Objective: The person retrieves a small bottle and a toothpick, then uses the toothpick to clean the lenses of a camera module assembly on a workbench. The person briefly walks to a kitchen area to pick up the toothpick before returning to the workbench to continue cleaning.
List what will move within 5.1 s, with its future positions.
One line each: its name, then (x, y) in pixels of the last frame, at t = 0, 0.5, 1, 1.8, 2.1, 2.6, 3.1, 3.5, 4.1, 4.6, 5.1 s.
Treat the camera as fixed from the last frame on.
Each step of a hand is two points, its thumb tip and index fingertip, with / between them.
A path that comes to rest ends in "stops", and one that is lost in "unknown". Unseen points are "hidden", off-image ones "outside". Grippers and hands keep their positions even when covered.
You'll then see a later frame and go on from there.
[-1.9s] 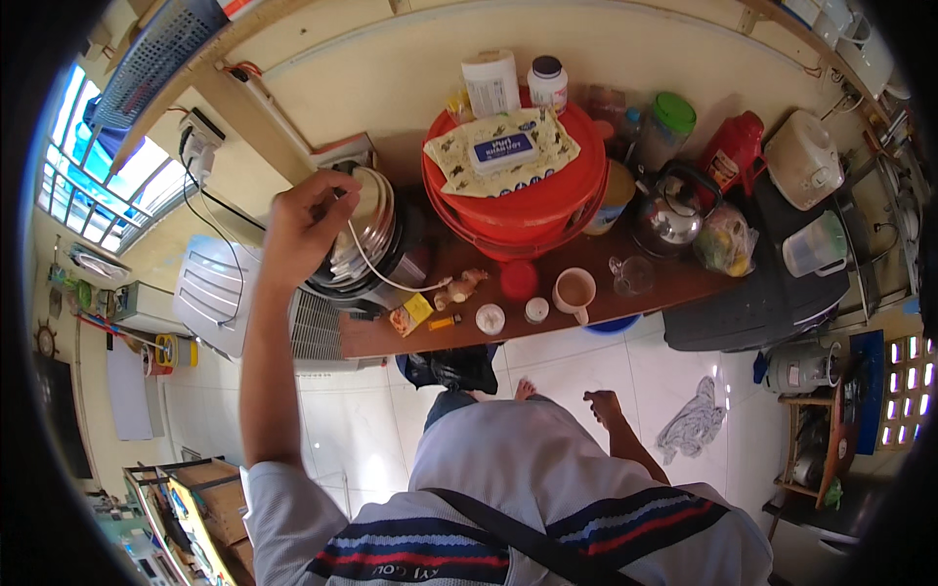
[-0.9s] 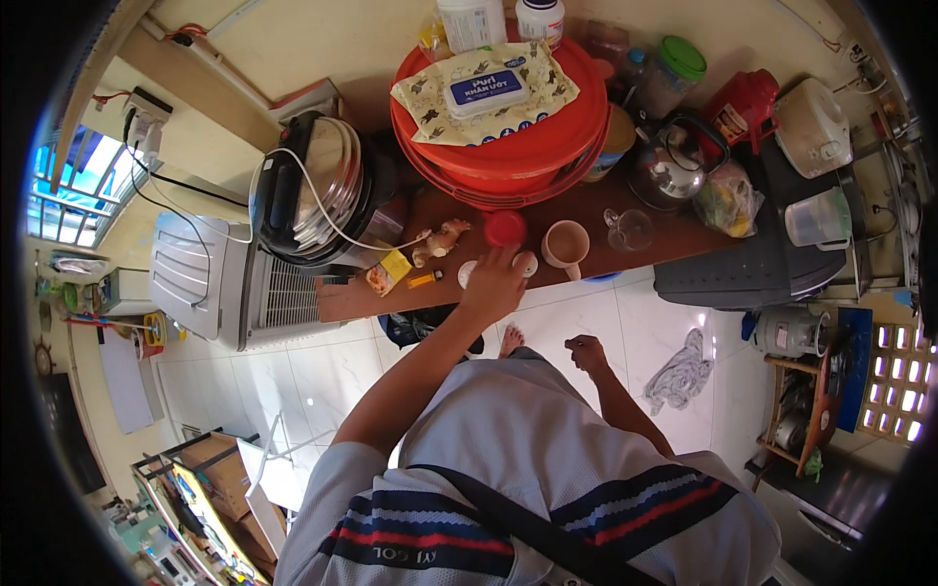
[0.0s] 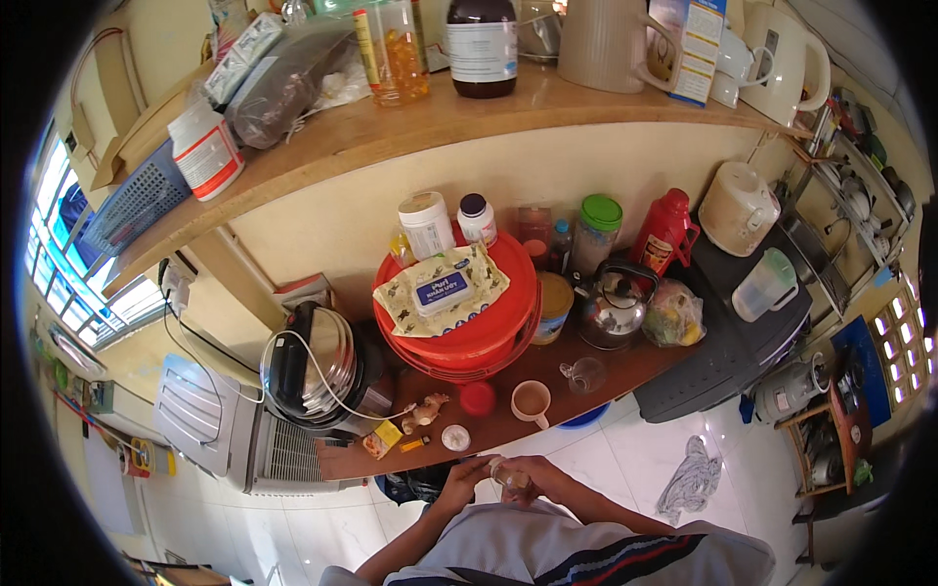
small clear toothpick container with white lid: (509, 475) (509, 473) (504, 479) (498, 476) (499, 478) (486, 431) (496, 420) hidden hidden hidden hidden
wooden toothpick: hidden hidden hidden hidden hidden hidden (316, 583) outside hidden hidden hidden
left hand: (488, 468)/(496, 457) (488, 461)/(501, 458) (475, 466)/(485, 467) (475, 459)/(473, 458) (481, 460)/(477, 460) (437, 486)/(438, 490) outside/(307, 580) outside unknown
right hand: (505, 461)/(497, 474) (509, 458)/(496, 473) (503, 463)/(492, 479) (501, 477)/(486, 464) (497, 488)/(485, 464) (478, 442)/(486, 418) (489, 500)/(488, 495) outside unknown

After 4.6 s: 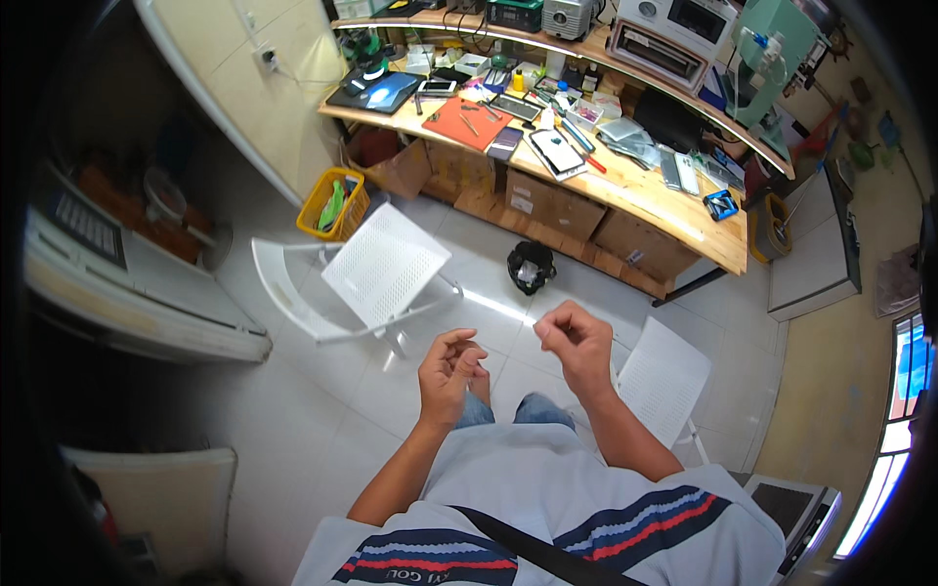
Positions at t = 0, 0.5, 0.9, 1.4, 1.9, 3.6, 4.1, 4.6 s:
wooden toothpick: (531, 324) (500, 184) (474, 191) (450, 197) (432, 203) (420, 88) stops
left hand: (475, 351)/(472, 330) (492, 186)/(490, 186) (460, 226)/(459, 225) (434, 215)/(429, 219) (405, 209)/(398, 211) (418, 108)/(415, 97) stops
right hand: (535, 322)/(536, 326) (508, 186)/(510, 188) (507, 227)/(510, 230) (468, 227)/(469, 230) (436, 204)/(435, 207) (423, 88)/(424, 86) stops

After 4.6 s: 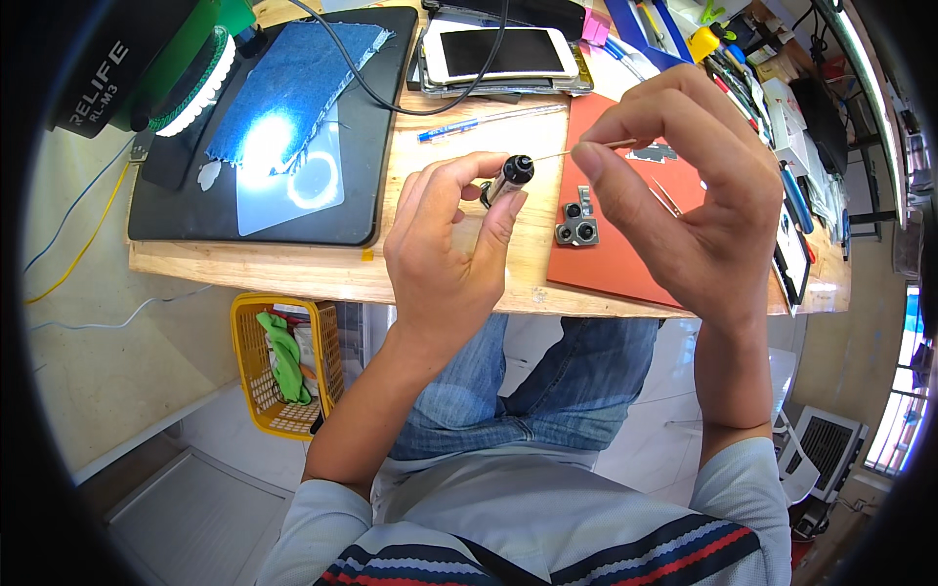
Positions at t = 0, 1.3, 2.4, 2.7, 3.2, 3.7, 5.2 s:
wooden toothpick: (577, 149) (568, 151) (659, 182) (670, 258) (666, 270) (663, 267) (656, 264)
triple-lens phone camera module: (577, 224) (577, 224) (577, 224) (577, 224) (577, 224) (584, 230) (613, 244)
left hand: (518, 196)/(502, 165) (518, 197)/(502, 166) (502, 209)/(476, 169) (544, 284)/(541, 241) (553, 254)/(554, 182) (556, 254)/(561, 170) (583, 271)/(572, 163)
right hand: (600, 156)/(611, 144) (597, 153)/(606, 144) (667, 190)/(679, 179) (677, 262)/(684, 258) (672, 273)/(679, 269) (666, 271)/(674, 267) (657, 263)/(668, 260)

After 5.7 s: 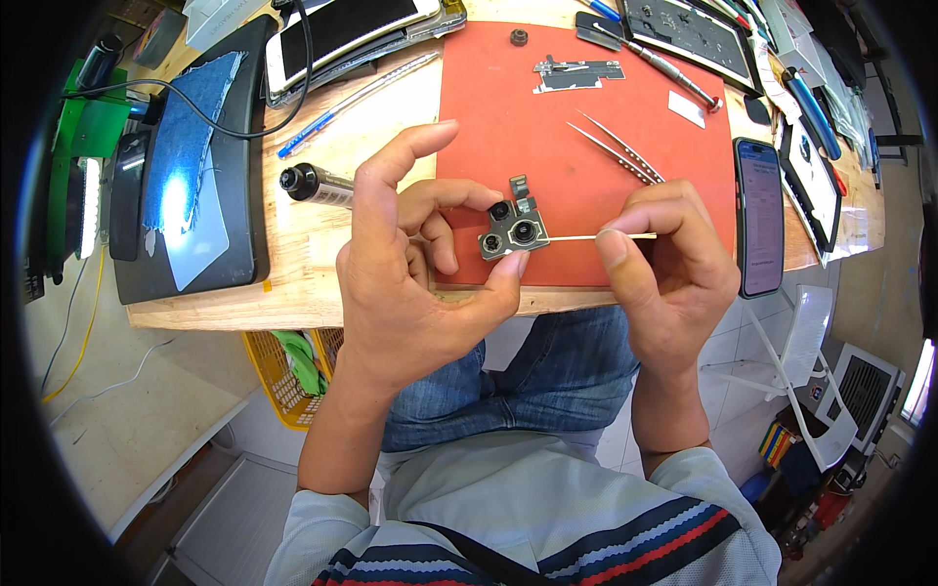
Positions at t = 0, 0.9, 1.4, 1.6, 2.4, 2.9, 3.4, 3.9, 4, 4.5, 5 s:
wooden toothpick: (596, 237) (586, 244) (586, 243) (588, 243) (592, 242) (598, 240) (513, 151) (331, 134) stops
left hand: (505, 259)/(439, 131) (509, 259)/(447, 131) (512, 259)/(449, 128) (511, 260)/(448, 130) (510, 258)/(450, 128) (510, 258)/(450, 128) (525, 253)/(480, 148) (534, 252)/(492, 169) (536, 253)/(493, 160) (553, 256)/(509, 172) (553, 256)/(510, 172)
right hand: (597, 238)/(614, 230) (587, 246)/(605, 238) (589, 243)/(606, 235) (588, 244)/(606, 236) (590, 242)/(610, 239) (598, 238)/(618, 234) (536, 156)/(565, 132) (345, 123)/(360, 103) (344, 120)/(358, 101) (337, 127)/(364, 100) (336, 123)/(362, 96)

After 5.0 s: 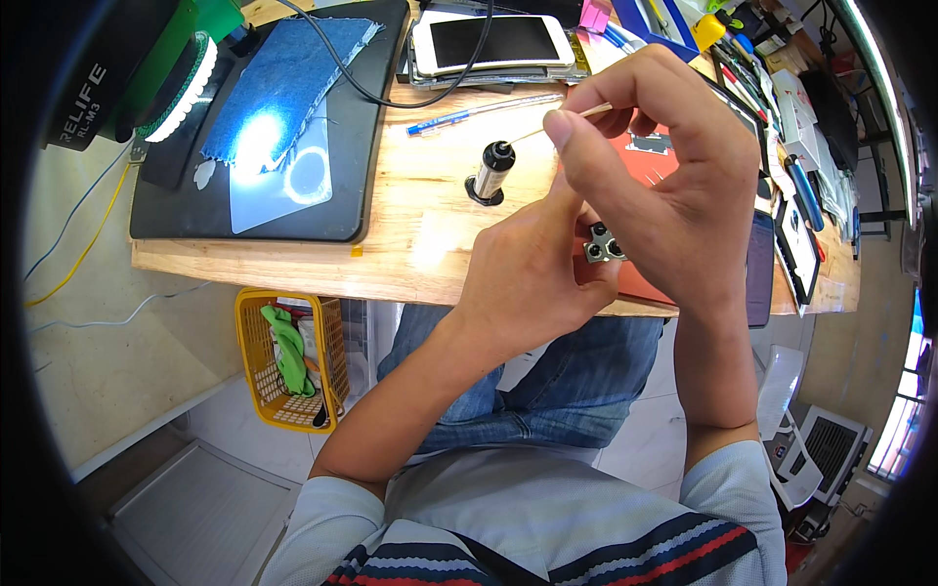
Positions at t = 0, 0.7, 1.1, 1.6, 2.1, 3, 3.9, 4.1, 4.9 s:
wooden toothpick: (551, 127) (561, 128) (690, 194) (661, 265) (655, 271) (647, 270) (652, 268) (653, 268) (604, 154)
left hand: (619, 273)/(599, 202) (600, 270)/(592, 195) (605, 264)/(590, 181) (582, 276)/(577, 179) (576, 282)/(581, 184) (581, 282)/(585, 187) unknown
right hand: (561, 125)/(584, 116) (574, 122)/(591, 114) (703, 196)/(709, 189) (664, 264)/(674, 260) (655, 268)/(668, 265) (649, 267)/(662, 265) (652, 265)/(665, 263) (655, 265)/(666, 261) (624, 157)/(638, 146)

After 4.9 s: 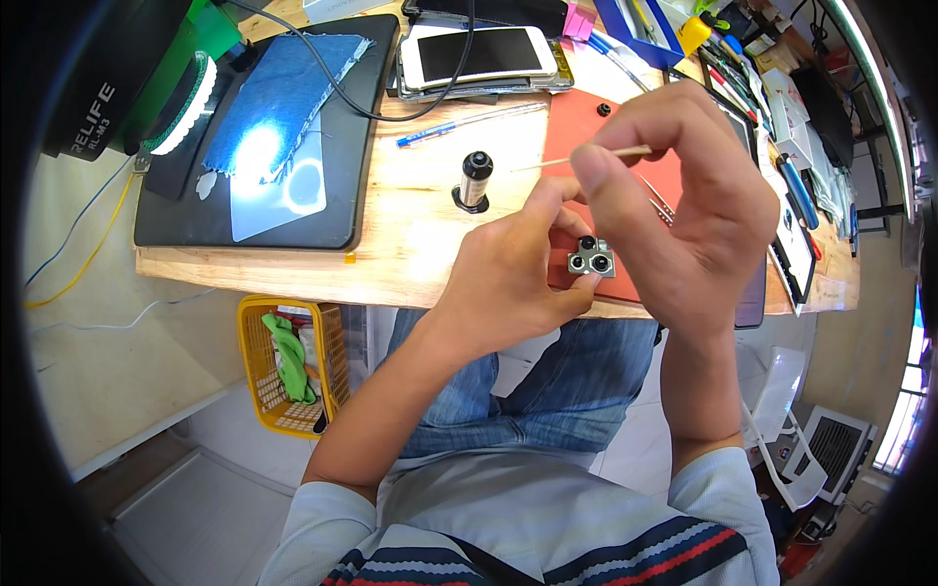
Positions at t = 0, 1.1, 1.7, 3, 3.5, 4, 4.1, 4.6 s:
wooden toothpick: (576, 160) (538, 140) (538, 142) (652, 273) (642, 271) (637, 271) stops
left hand: (592, 281)/(584, 201) (589, 284)/(586, 197) (588, 285)/(582, 204) (572, 284)/(598, 213) (569, 290)/(606, 230) (569, 287)/(615, 223) stops
right hand: (595, 162)/(609, 151) (549, 140)/(567, 130) (549, 140)/(565, 133) (656, 273)/(665, 270) (642, 273)/(655, 267) stops

